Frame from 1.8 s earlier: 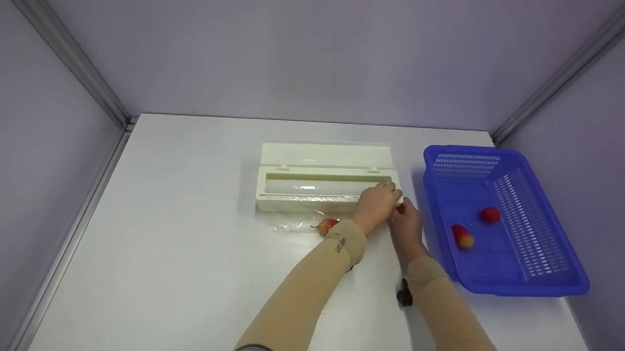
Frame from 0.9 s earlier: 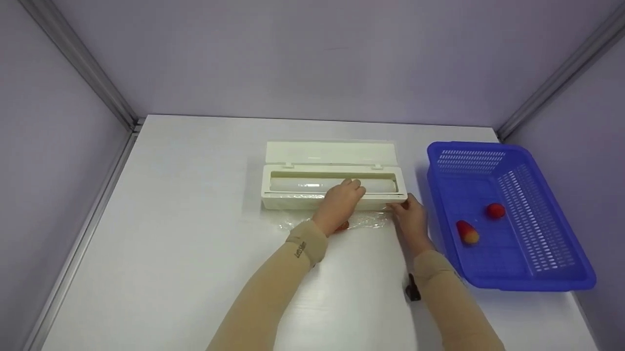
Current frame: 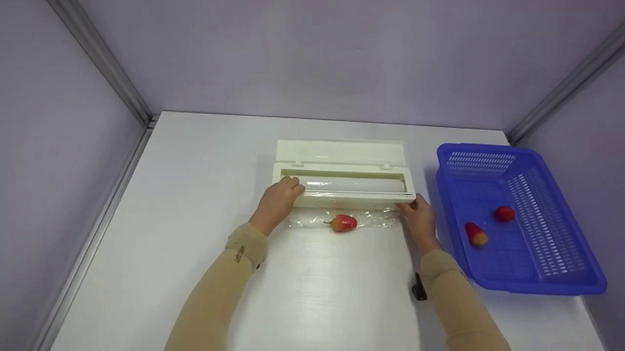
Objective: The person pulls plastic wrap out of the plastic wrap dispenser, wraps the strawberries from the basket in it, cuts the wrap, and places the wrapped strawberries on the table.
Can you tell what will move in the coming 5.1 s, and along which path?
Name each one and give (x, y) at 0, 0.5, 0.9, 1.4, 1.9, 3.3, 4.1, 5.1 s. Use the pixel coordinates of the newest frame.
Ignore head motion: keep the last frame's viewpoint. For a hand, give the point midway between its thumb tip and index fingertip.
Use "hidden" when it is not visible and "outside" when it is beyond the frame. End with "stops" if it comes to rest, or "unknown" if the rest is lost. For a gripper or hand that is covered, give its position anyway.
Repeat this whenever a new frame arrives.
red-yellow strawberry with stem: (344, 223) (344, 223) (344, 223) (347, 221) (346, 231) (341, 238) (333, 226) (342, 236)
clear plastic wrap sheet: (345, 218) (345, 218) (345, 218) (355, 217) (354, 231) (340, 233) (333, 225) (338, 237)
left hand: (298, 189) (279, 188) (322, 206) (348, 219) (346, 228) (332, 232) (322, 223) (331, 224)
right hand: (399, 198) (400, 198) (400, 199) (399, 198) (408, 207) (350, 234) (338, 222) (346, 232)

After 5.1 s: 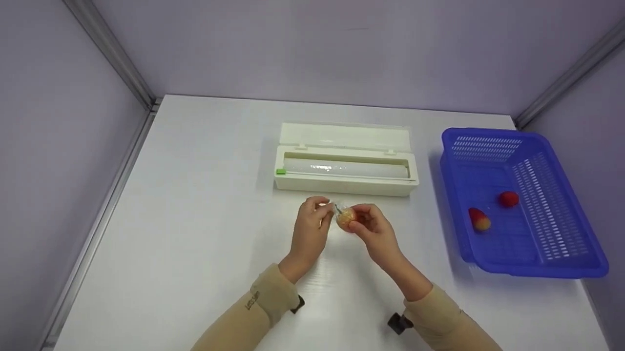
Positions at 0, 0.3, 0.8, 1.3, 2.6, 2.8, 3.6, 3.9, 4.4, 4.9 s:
red-yellow strawberry with stem: (346, 218) (344, 220) (342, 210) (351, 221) (272, 247) (249, 245) (242, 194) (241, 184) (245, 183) (246, 179)
clear plastic wrap sheet: (342, 214) (342, 215) (348, 208) (349, 218) (269, 241) (247, 238) (242, 192) (241, 183) (245, 183) (246, 180)
left hand: (334, 207) (341, 215) (337, 209) (339, 213) (266, 232) (243, 229) (241, 194) (241, 185) (241, 182) (244, 175)
right hand: (349, 214) (347, 217) (360, 213) (359, 219) (275, 236) (253, 232) (249, 189) (248, 182) stops

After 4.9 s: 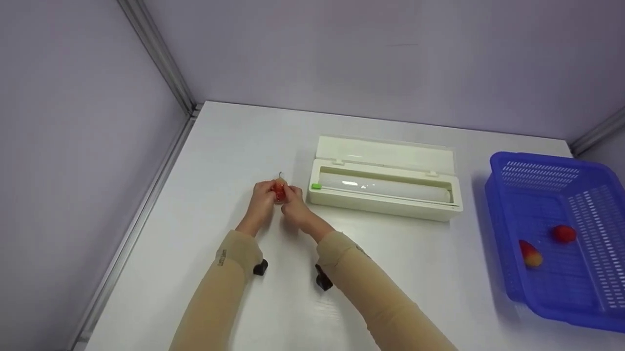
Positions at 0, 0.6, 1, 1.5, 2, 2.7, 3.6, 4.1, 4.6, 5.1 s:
left hand: (278, 186) (277, 184) (273, 183) (294, 187) (334, 187) (342, 183) (340, 176) (336, 171) (335, 165) unknown
right hand: (286, 193) (287, 196) (289, 203) (320, 225) (398, 226) (433, 195) (429, 186) (435, 182) (444, 175) unknown

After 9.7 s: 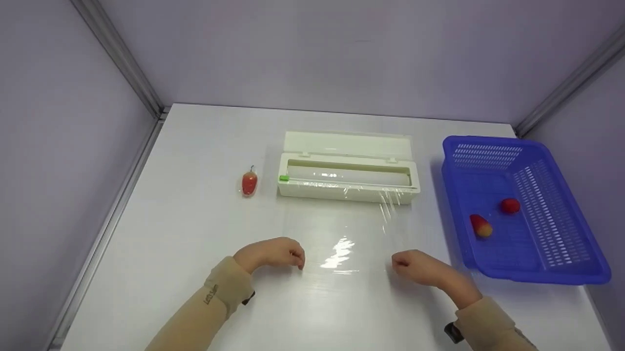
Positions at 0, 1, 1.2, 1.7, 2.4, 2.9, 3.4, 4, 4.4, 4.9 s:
left hand: (301, 262) (299, 272) (300, 273) (298, 278) (306, 265) (309, 264) (307, 265) (299, 267) (333, 254) (335, 258)
right hand: (401, 266) (396, 280) (394, 283) (396, 284) (401, 289) (371, 258) (377, 266) (384, 273) (386, 275) (403, 270)

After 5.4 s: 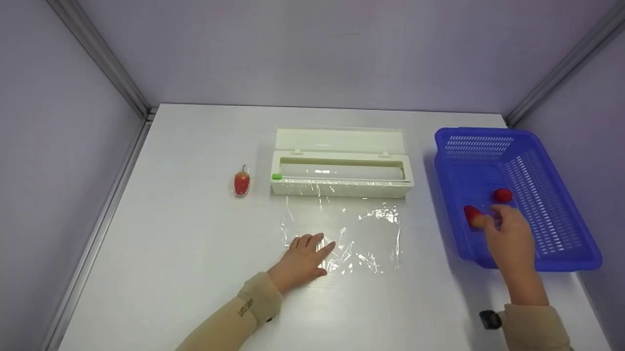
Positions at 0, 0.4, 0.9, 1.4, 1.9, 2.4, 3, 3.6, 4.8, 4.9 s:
red-yellow conical strawberry: (475, 216) (475, 216) (472, 217) (473, 219) (473, 218) (479, 194) (378, 213) (343, 242) stops
right hand: (483, 213) (476, 206) (465, 211) (464, 217) (468, 213) (467, 188) (372, 212) (340, 238) (342, 243) (341, 244)

